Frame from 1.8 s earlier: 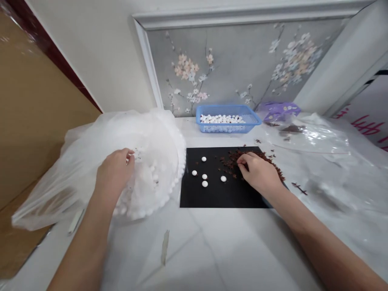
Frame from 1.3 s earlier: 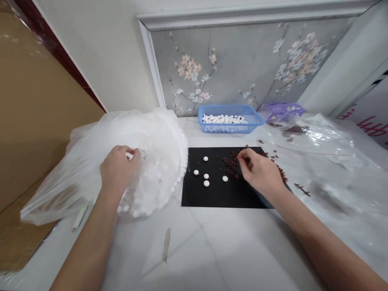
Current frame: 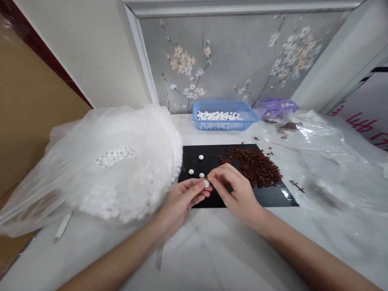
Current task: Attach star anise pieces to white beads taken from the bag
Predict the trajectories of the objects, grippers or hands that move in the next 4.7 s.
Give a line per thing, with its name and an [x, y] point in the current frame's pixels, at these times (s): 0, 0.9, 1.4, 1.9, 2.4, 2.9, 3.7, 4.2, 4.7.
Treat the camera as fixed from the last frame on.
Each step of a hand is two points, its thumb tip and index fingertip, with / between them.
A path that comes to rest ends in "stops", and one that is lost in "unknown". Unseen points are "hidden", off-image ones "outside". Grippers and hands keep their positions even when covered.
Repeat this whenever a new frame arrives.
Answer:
white bead: [206, 184] [205, 184] [204, 184] [204, 182] [201, 192] stops
white bead: hidden hidden hidden hidden hidden hidden [118, 159] [198, 190] [203, 187]
brown star anise piece: hidden hidden hidden hidden hidden hidden [234, 157] [228, 161] [208, 176]
left hand: [206, 183]/[210, 185] [204, 183]/[205, 186] [203, 181]/[204, 188] [202, 181]/[204, 187] [204, 194]/[205, 193] [192, 186]/[195, 175] [126, 158]/[126, 160] [197, 194]/[197, 183] [206, 189]/[203, 184]
right hand: [213, 180]/[210, 182] [209, 188]/[206, 183] [208, 188]/[206, 183] [208, 189]/[204, 184] [243, 161]/[243, 159] [245, 158]/[242, 159] [240, 160]/[235, 159] [231, 163]/[234, 164] [213, 178]/[211, 177]

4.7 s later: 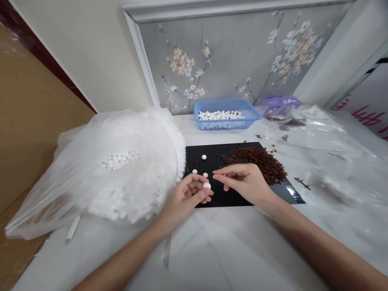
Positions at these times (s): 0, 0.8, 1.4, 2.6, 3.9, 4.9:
white bead: [207, 186] [210, 188] [207, 186] [191, 175] stops
left hand: [210, 188]/[207, 183] [212, 189]/[214, 191] [207, 187]/[211, 188] [193, 178]/[193, 174] [134, 164]/[134, 161] [200, 183]/[200, 174]
right hand: [216, 177]/[215, 176] [214, 182]/[213, 186] [213, 189]/[211, 185] [235, 165]/[233, 164] [227, 169]/[223, 170] [224, 169]/[223, 168]

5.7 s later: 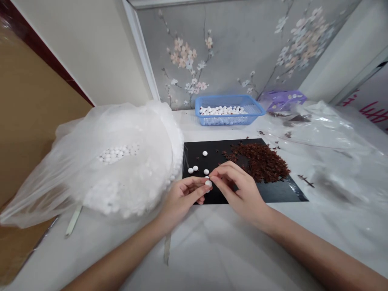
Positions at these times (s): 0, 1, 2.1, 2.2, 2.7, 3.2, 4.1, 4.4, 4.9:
white bead: [209, 184] [206, 182] [192, 177] [193, 177] [196, 175] stops
left hand: [210, 186]/[212, 184] [206, 184]/[208, 182] [192, 181]/[192, 179] [192, 181]/[192, 178] [139, 155]/[141, 148] [131, 164]/[133, 164] unknown
right hand: [215, 180]/[212, 182] [211, 187]/[207, 181] [241, 163]/[236, 163] [241, 165]/[236, 166] [230, 165]/[219, 162] [227, 165]/[224, 164] [229, 163]/[227, 164] [230, 160]/[229, 160] [228, 161]/[224, 160]

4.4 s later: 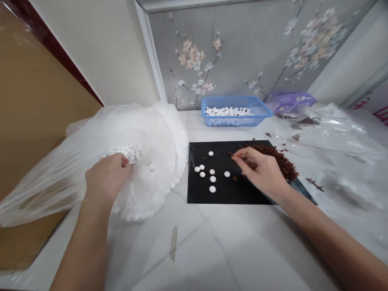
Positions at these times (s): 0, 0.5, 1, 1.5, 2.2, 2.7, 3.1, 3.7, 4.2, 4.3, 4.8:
white bead: hidden [213, 187] [213, 187] [209, 180] [214, 188] [212, 187] [213, 186] [211, 186] [211, 186] [211, 187] [202, 176]
brown star anise piece: [232, 157] [230, 156] [221, 168] [215, 172] [217, 182] [214, 182] [213, 180] [211, 181] [212, 182] [212, 183] hidden
left hand: [132, 164]/[128, 166] [212, 185]/[213, 183] [213, 185]/[217, 183] [209, 179]/[213, 178] [215, 183]/[219, 188] [212, 181]/[216, 190] [211, 181]/[215, 190] [210, 179]/[213, 188] [211, 179]/[215, 187] [210, 181]/[213, 185] [197, 182]/[202, 169]
right hand: [236, 160]/[235, 159] [235, 161]/[230, 160] [230, 170]/[223, 171] [226, 178]/[217, 176] [225, 187]/[229, 182] [222, 191]/[228, 191] [217, 192]/[225, 192] [216, 188]/[227, 192] [217, 190]/[225, 193] [221, 187]/[227, 186] [245, 160]/[243, 161]

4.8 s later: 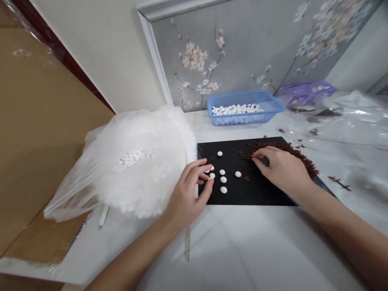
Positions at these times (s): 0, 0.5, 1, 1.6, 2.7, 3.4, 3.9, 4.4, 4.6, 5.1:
white bead: hidden hidden [137, 154] [224, 192] [220, 184] [224, 188] stops
brown star anise piece: hidden [255, 151] [249, 150] [242, 151] [227, 174] [226, 181] [226, 182] [225, 183] stops
left hand: [208, 183]/[212, 169] [148, 163]/[149, 159] [145, 154]/[142, 144] [228, 195]/[230, 191] [223, 184]/[224, 183] [227, 187]/[225, 186] [227, 188]/[225, 188] [224, 187]/[224, 189] stops
right hand: [257, 158]/[254, 159] [259, 152]/[258, 153] [256, 154]/[251, 151] [249, 155]/[242, 153] [232, 172]/[233, 175] [232, 180]/[226, 164] [234, 186]/[229, 174] [231, 193]/[229, 173] [230, 192]/[230, 174] [227, 191]/[228, 180]

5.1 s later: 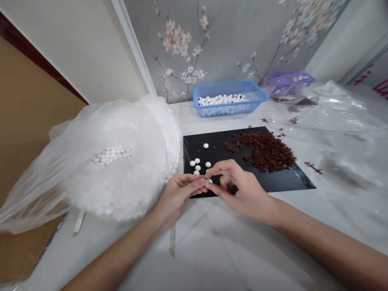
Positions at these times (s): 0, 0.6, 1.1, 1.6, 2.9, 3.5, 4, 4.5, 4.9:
white bead: [208, 182] [200, 173] [203, 179] [203, 179] hidden hidden hidden hidden hidden
brown star anise piece: [207, 179] [202, 172] hidden hidden hidden hidden hidden hidden hidden
brown star anise piece: hidden hidden hidden [225, 151] [224, 151] [211, 175] [208, 177] [206, 176] hidden
left hand: [206, 180]/[208, 183] [201, 179]/[200, 175] [201, 183]/[209, 176] [116, 148]/[117, 139] [209, 190]/[205, 181] [209, 179]/[210, 185] [209, 179]/[209, 187] [205, 176]/[207, 186] [205, 176]/[206, 185]
right hand: [211, 186]/[212, 175] [221, 167]/[217, 158] [219, 159]/[213, 150] [228, 152]/[227, 154] [230, 154]/[230, 151] [218, 174]/[227, 169] [215, 180]/[224, 175] [212, 185]/[217, 174] [210, 184]/[216, 176]

